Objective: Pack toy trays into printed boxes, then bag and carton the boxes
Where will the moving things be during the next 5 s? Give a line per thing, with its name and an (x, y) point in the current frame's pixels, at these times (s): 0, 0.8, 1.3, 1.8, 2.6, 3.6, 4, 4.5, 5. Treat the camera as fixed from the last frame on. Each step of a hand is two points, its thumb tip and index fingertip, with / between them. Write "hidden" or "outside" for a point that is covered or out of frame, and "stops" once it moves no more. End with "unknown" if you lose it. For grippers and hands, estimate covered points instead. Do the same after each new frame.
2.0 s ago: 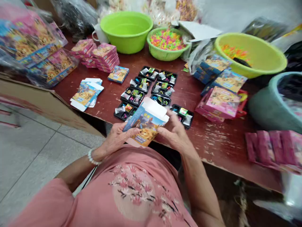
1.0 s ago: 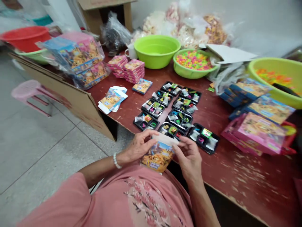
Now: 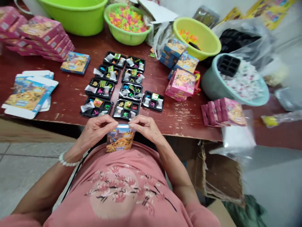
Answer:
blue printed toy box: (120, 139) (122, 140) (122, 137) (121, 137) (122, 137) (92, 137) (89, 135) (93, 131) (101, 132)
black plastic toy tray: (126, 110) (126, 110) (126, 110) (126, 110) (126, 110) (125, 109) (125, 110) (111, 124) (116, 124)
left hand: (117, 124)/(116, 128) (116, 131)/(117, 130) (116, 129)/(117, 129) (116, 127)/(117, 127) (116, 135)/(125, 127) (97, 153)/(94, 121) (96, 154)/(90, 120) (99, 147)/(88, 115) (103, 147)/(97, 117)
right hand: (129, 125)/(129, 127) (204, 87)/(202, 89) (197, 84)/(200, 87) unknown

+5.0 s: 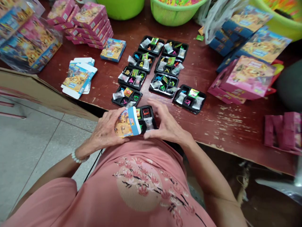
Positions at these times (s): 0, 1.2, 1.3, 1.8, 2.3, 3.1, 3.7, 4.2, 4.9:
blue printed toy box: (127, 123) (138, 130) (138, 131) (139, 134) (141, 134) (141, 137) (160, 113) (163, 113) (163, 112)
left hand: (127, 137)/(126, 108) (135, 129)/(123, 111) (135, 130)/(124, 114) (135, 124)/(130, 112) (136, 123)/(136, 119) (140, 131)/(141, 129) (153, 115)/(156, 110) (154, 115)/(162, 112) (153, 113)/(162, 109)

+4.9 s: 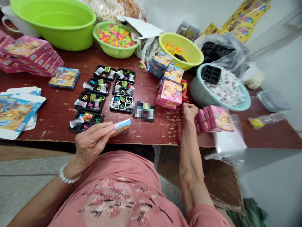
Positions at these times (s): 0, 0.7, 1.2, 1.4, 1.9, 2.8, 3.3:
blue printed toy box: (120, 127) (124, 127) (124, 124) (116, 130) (95, 103) (63, 74) hidden
left hand: (112, 131)/(117, 126) (114, 135)/(121, 132) (113, 130)/(122, 123) (105, 129)/(111, 121) (98, 116)/(87, 87) (72, 86)/(50, 69) unknown
right hand: (184, 101)/(183, 104) (123, 129)/(130, 121) (122, 125)/(128, 119) (123, 129)/(126, 126) (123, 119)/(122, 110) (126, 123)/(124, 120) (123, 120)/(119, 118)

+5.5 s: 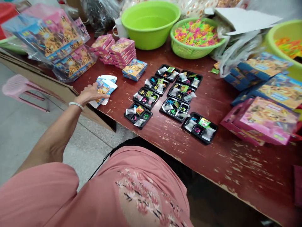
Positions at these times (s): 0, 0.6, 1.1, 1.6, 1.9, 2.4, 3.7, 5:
blue printed toy box: (103, 90) (102, 88) (104, 88) (95, 83) (78, 71) (114, 112) (151, 150) (152, 154)
left hand: (110, 96)/(97, 85) (110, 94)/(98, 80) (115, 99)/(103, 83) (118, 98)/(101, 81) (98, 83)/(89, 74) (120, 131)/(135, 112) (146, 134)/(144, 135) (155, 137)/(152, 139)

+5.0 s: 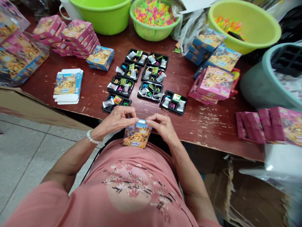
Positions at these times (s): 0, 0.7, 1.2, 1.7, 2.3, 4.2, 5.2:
blue printed toy box: (137, 134) (137, 134) (137, 134) (138, 133) (136, 135) (132, 130) (124, 125)
left hand: (138, 119)/(136, 123) (134, 125)/(134, 122) (134, 125)/(134, 122) (135, 124)/(134, 121) (133, 128)/(139, 126) (126, 124)/(132, 121) (113, 123)/(115, 112)
right hand: (145, 122)/(146, 123) (165, 124)/(161, 120) unknown

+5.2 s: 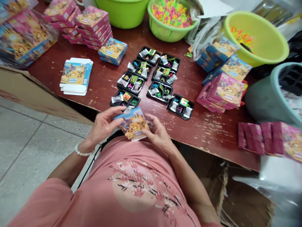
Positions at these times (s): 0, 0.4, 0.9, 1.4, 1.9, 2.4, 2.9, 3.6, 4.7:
blue printed toy box: (133, 124) (111, 140) (150, 135) (157, 124) (162, 122) (160, 122) (165, 126) (149, 136) (151, 135)
black plastic toy tray: (181, 107) (181, 107) (177, 106) (188, 116) (176, 125) (177, 127) (168, 125) (152, 123) (152, 124)
left hand: (123, 120)/(125, 109) (113, 146)/(125, 126) (146, 154)/(152, 120) (155, 140)/(159, 112) (156, 136)/(165, 109) (159, 136)/(167, 116) (158, 131)/(169, 117) (147, 134)/(142, 121) (141, 130)/(146, 116)
right hand: (141, 130)/(142, 116) (127, 135)/(121, 134) (171, 115)/(184, 94) (180, 125)/(193, 105) (167, 137)/(174, 113) (181, 130)/(183, 128) (180, 132)/(174, 127) (159, 135)/(164, 125) (161, 135)/(169, 119)

